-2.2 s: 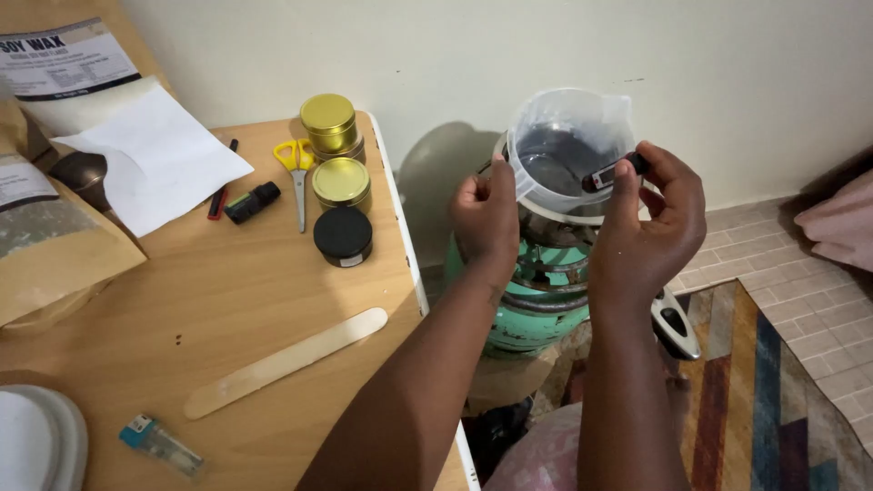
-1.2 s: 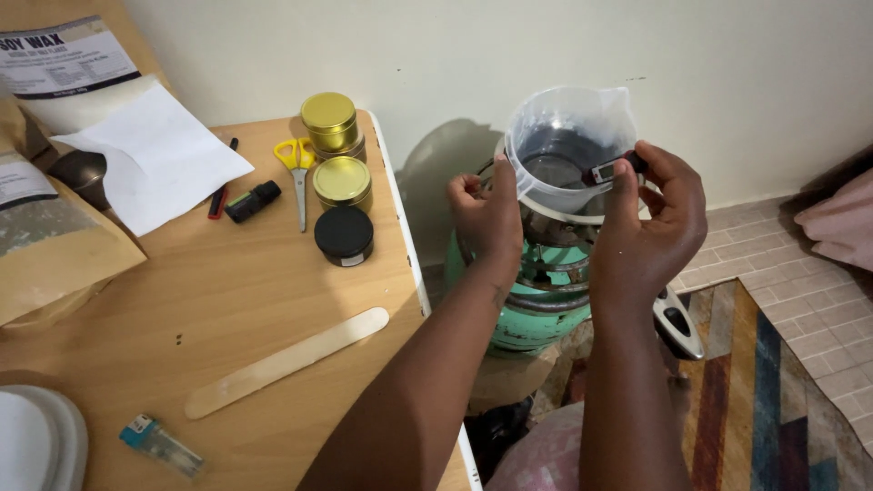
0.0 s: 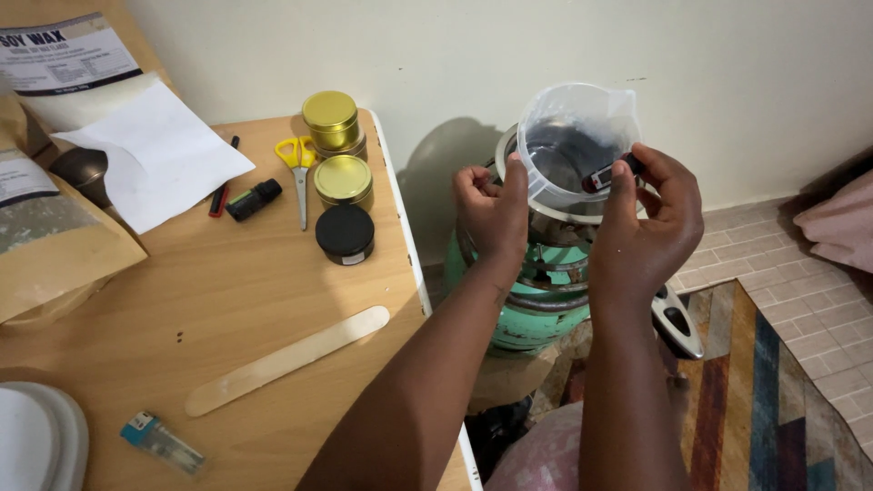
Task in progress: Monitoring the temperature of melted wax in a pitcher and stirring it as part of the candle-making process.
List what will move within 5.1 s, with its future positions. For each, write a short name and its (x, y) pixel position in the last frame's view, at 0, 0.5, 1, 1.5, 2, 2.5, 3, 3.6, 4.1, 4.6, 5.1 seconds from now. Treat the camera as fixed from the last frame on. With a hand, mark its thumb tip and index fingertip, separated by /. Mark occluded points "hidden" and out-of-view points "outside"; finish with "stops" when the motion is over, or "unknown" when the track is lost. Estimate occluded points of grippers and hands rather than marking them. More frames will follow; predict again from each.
digital probe thermometer: (604, 177) (603, 178) (604, 178) (605, 178) (607, 178) (624, 177) (714, 161) (685, 153) (715, 160) (618, 179) (616, 172)
right hand: (624, 167)/(636, 148) (622, 167)/(637, 150) (623, 169)/(638, 148) (625, 168)/(639, 149) (626, 168)/(639, 151) (649, 173)/(666, 156) (763, 194)/(778, 190) (737, 177)/(749, 173) (766, 182)/(793, 176) (654, 166)/(665, 151) (648, 163)/(662, 146)

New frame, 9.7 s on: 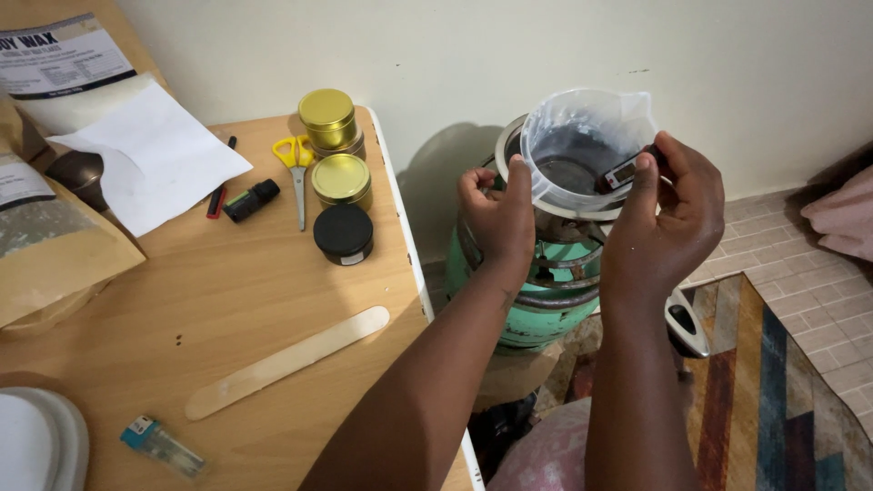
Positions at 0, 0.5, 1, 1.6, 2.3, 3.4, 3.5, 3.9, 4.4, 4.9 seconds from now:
digital probe thermometer: (619, 175) (619, 174) (617, 173) (630, 172) (723, 154) (635, 174) (632, 174) (629, 177) (619, 178) (607, 182)
right hand: (651, 158)/(658, 137) (650, 157)/(658, 138) (648, 158)/(657, 137) (670, 161)/(685, 143) (779, 183)/(795, 181) (672, 155)/(683, 140) (669, 158)/(678, 139) (674, 164)/(681, 146) (670, 165)/(688, 147) (611, 299)/(575, 307)

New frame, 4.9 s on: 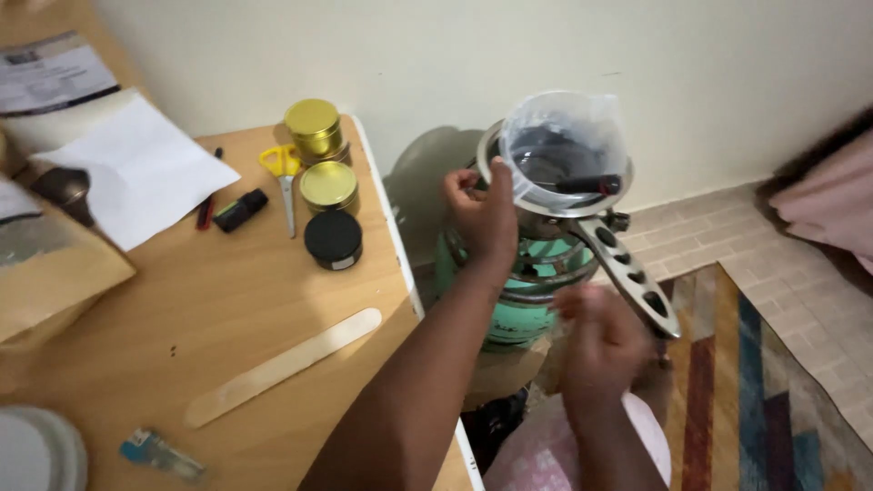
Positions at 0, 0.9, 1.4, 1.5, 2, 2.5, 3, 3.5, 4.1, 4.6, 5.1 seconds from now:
clear plastic pitcher: (562, 149) (563, 145) (563, 144) (561, 144) (557, 144) (558, 142) (544, 148) (558, 144) (565, 145) stops
digital probe thermometer: (587, 185) (587, 185) (587, 185) (587, 185) (587, 185) (587, 185) (574, 156) (578, 165) (611, 156) stops
right hand: (593, 291)/(560, 300) (528, 289)/(555, 281) (533, 285)/(544, 282) (535, 287)/(537, 284) (534, 283)/(538, 310) (778, 348)/(795, 328) (582, 175)/(600, 135) (592, 167)/(594, 158) (629, 128)/(644, 115) stops

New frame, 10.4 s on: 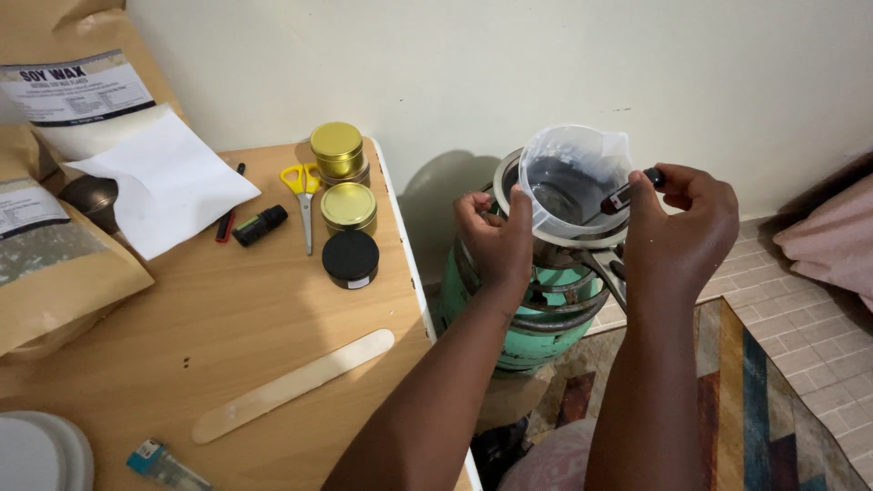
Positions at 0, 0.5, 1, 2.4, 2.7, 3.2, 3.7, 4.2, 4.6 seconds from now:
digital probe thermometer: (619, 198) (619, 197) (618, 198) (686, 177) (618, 198) stops
right hand: (640, 175)/(656, 169) (638, 175)/(656, 168) (635, 174)/(652, 169) (736, 169)/(748, 174) (641, 173)/(652, 167) (645, 174)/(655, 170) (638, 174)/(648, 177) (642, 174)/(654, 171) (639, 172)/(651, 169)

